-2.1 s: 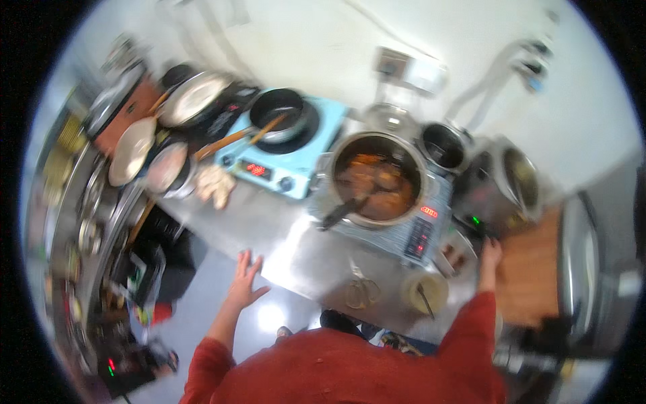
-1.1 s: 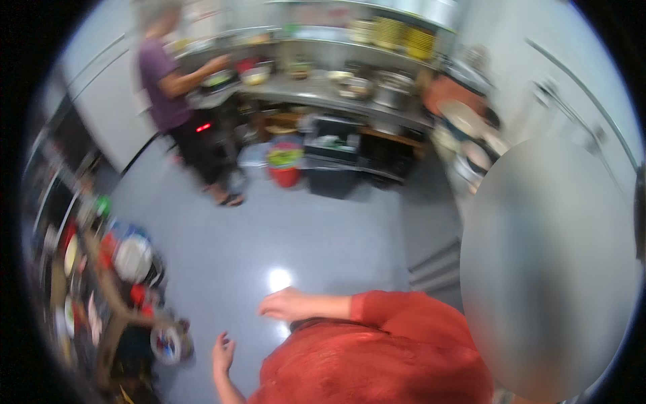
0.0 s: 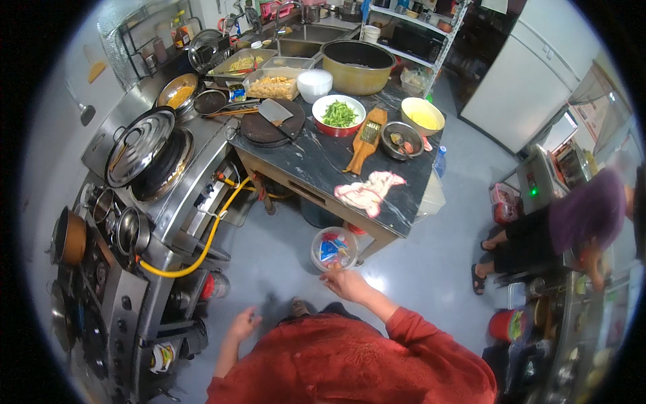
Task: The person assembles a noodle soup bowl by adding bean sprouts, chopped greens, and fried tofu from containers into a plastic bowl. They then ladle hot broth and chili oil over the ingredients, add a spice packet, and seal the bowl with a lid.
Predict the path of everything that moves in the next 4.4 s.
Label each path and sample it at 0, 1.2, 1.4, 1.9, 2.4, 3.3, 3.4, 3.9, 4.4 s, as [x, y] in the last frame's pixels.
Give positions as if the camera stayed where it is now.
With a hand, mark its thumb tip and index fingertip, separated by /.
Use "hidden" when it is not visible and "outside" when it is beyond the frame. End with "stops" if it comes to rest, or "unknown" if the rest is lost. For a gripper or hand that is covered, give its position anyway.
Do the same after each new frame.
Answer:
clear plastic bowl: [315, 80] [316, 63] [252, 80] [208, 110] [218, 97] [242, 63] [248, 63] [251, 58] [247, 58]
metal tongs: hidden [253, 66] [253, 66] [257, 73] [265, 60] [281, 23] [279, 19] [270, 32] [288, 49]
left hand: [260, 321]/[255, 308] [248, 105]/[250, 95] [230, 85]/[240, 87] [202, 111]/[199, 110] [210, 98]/[208, 97] [228, 60]/[231, 69] [232, 60]/[236, 70] [235, 55]/[242, 62] [233, 55]/[236, 61]
right hand: [327, 285]/[324, 279] [312, 71]/[313, 69] [256, 84]/[251, 80] [253, 81]/[267, 63] [272, 62]/[274, 59] [289, 26]/[289, 21] [288, 21]/[286, 16] [280, 27]/[279, 24] [295, 45]/[294, 44]

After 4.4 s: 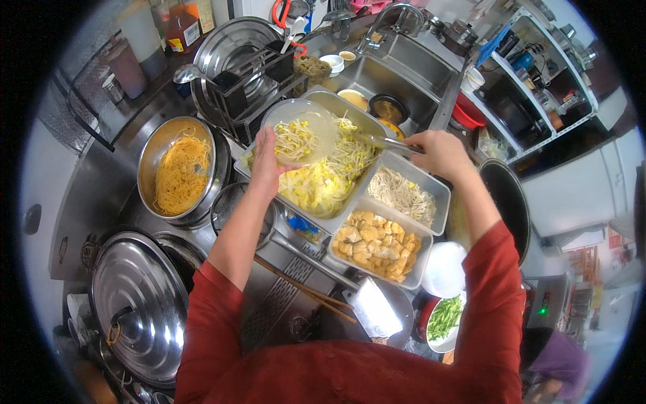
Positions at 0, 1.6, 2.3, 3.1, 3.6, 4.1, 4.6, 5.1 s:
clear plastic bowl: [299, 133] [395, 273] [405, 310] [411, 311] [429, 324] [402, 321] [417, 326] [401, 313]
metal tongs: [392, 144] [491, 332] [459, 337] [456, 340] [462, 351] [460, 347] [467, 356] [462, 342]
left hand: [267, 125]/[271, 124] [366, 244]/[382, 238] [398, 300]/[392, 285] [401, 301]/[400, 289] [422, 313]/[420, 301] [390, 307]/[392, 295] [406, 315]/[405, 301] [377, 297]/[384, 286]
right hand: [416, 160]/[409, 144] [498, 358]/[518, 332] [461, 359]/[469, 347] [458, 362]/[467, 351] [465, 378]/[475, 362] [469, 366]/[476, 352] [478, 381]/[485, 366] [479, 366]/[487, 350]

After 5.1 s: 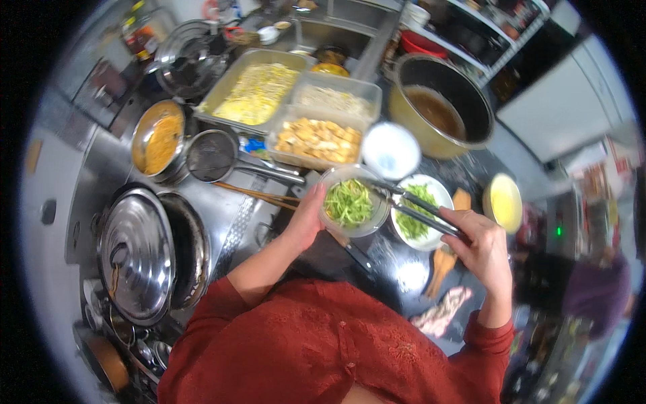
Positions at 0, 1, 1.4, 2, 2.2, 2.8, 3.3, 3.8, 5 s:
clear plastic bowl: [352, 201] [205, 114] [214, 90] [230, 89] [214, 92] [213, 96] [228, 89] [230, 88] [224, 89]
metal tongs: [416, 208] [296, 59] [285, 13] [273, 48] [298, 58] [311, 44] [270, 25] [269, 56] [279, 34]
left hand: [315, 181]/[330, 179] [178, 123]/[189, 119] [193, 96]/[197, 97] [195, 98]/[210, 94] [182, 103]/[198, 98] [185, 103]/[197, 101] [198, 95]/[213, 94] [198, 94]/[213, 92] [200, 99]/[205, 99]
right hand: [451, 238]/[448, 209] [319, 60]/[315, 50] [322, 24]/[318, 10] [303, 49]/[296, 35] [315, 59]/[308, 47] [341, 44]/[336, 35] [307, 37]/[302, 21] [298, 55]/[293, 43] [303, 43]/[298, 26]

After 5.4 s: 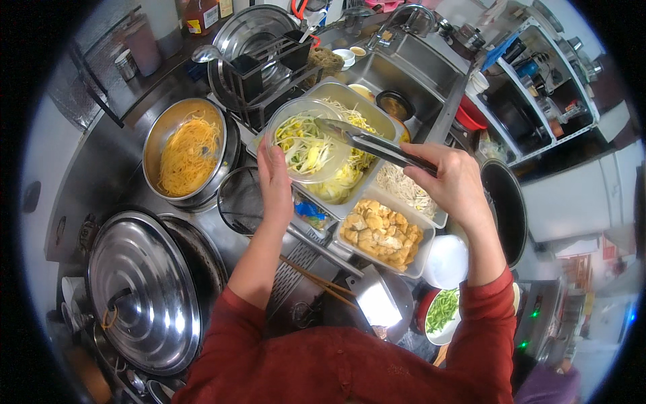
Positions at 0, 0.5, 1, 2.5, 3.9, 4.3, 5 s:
clear plastic bowl: [308, 140] [304, 141] [260, 135] [250, 144] [301, 145] [268, 137] [283, 147]
metal tongs: [376, 145] [387, 138] [370, 162] [368, 173] [375, 130] [375, 164] [393, 123]
left hand: [270, 147]/[269, 136] [267, 146]/[273, 137] [219, 147]/[236, 135] [205, 159]/[228, 145] [254, 145]/[275, 137] [225, 142]/[247, 137] [238, 153]/[250, 144]
right hand: [414, 171]/[409, 149] [426, 168]/[422, 143] [405, 176]/[399, 148] [397, 183]/[386, 157] [426, 164]/[422, 127] [411, 181]/[406, 156] [446, 180]/[441, 148]

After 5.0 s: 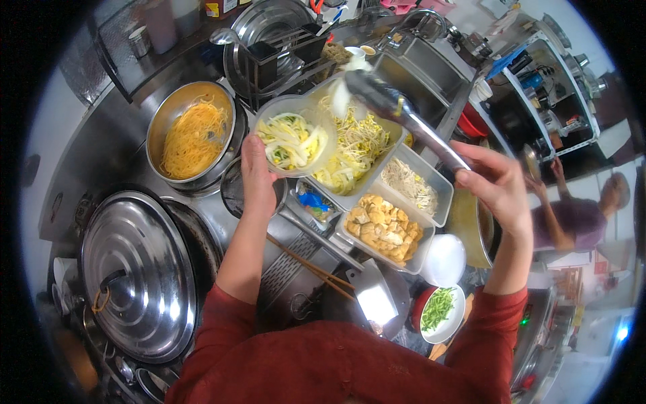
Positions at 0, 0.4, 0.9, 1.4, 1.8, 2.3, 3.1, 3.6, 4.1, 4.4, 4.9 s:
clear plastic bowl: [294, 135] [310, 147] [332, 198] [344, 251] [318, 264] [334, 250] [332, 252] [332, 252] [338, 252] [327, 251] [333, 247]
metal tongs: [407, 118] [371, 163] [400, 194] [429, 277] [411, 241] [431, 259] [425, 247] [417, 231] [436, 251] [417, 238] [473, 216]
left hand: [249, 137]/[259, 131] [266, 140]/[283, 135] [289, 184]/[303, 174] [300, 234]/[322, 221] [278, 260]/[298, 243] [299, 246]/[309, 233] [298, 246]/[308, 235] [298, 245]/[309, 235] [301, 243]/[314, 230] [287, 245]/[306, 232] [291, 239]/[312, 223]
right hand: [454, 176]/[450, 146] [408, 187]/[405, 160] [436, 228]/[435, 198] [459, 300]/[463, 277] [429, 263]/[432, 243] [451, 285]/[453, 265] [446, 275]/[448, 254] [436, 257]/[438, 242] [453, 277]/[456, 260] [434, 261]/[437, 243] [485, 240]/[494, 216]

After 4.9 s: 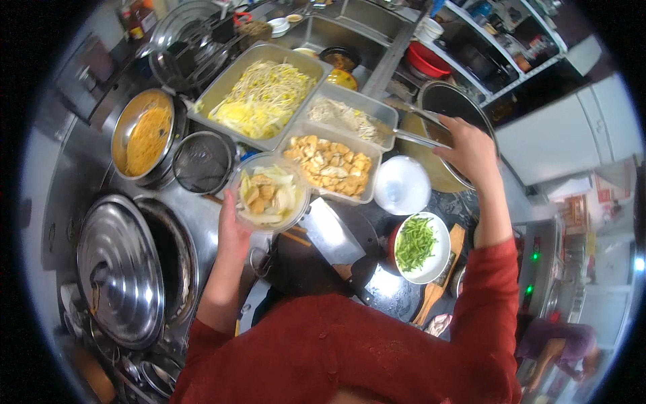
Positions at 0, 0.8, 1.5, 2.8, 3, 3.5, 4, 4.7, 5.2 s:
clear plastic bowl: [270, 192] [286, 153] [326, 134] [316, 142] [316, 145] [322, 154] [292, 143] [264, 144] [304, 140]
metal tongs: [414, 125] [430, 115] [420, 120] [397, 137] [412, 127] [376, 139] [403, 130] [396, 115] [415, 99]
left hand: [223, 189]/[248, 175] [242, 153]/[259, 139] [277, 123]/[298, 119] [270, 140]/[286, 130] [269, 141]/[287, 130] [273, 142]/[295, 136] [241, 139]/[266, 129] [215, 147]/[240, 135] [262, 135]/[280, 129]
right hand: [437, 148]/[439, 120] [463, 129]/[460, 114] [467, 149]/[462, 121] [439, 162]/[436, 135] [463, 162]/[457, 132] [427, 161]/[414, 133] [447, 156]/[440, 128] [412, 125]/[413, 116] [458, 145]/[454, 117]

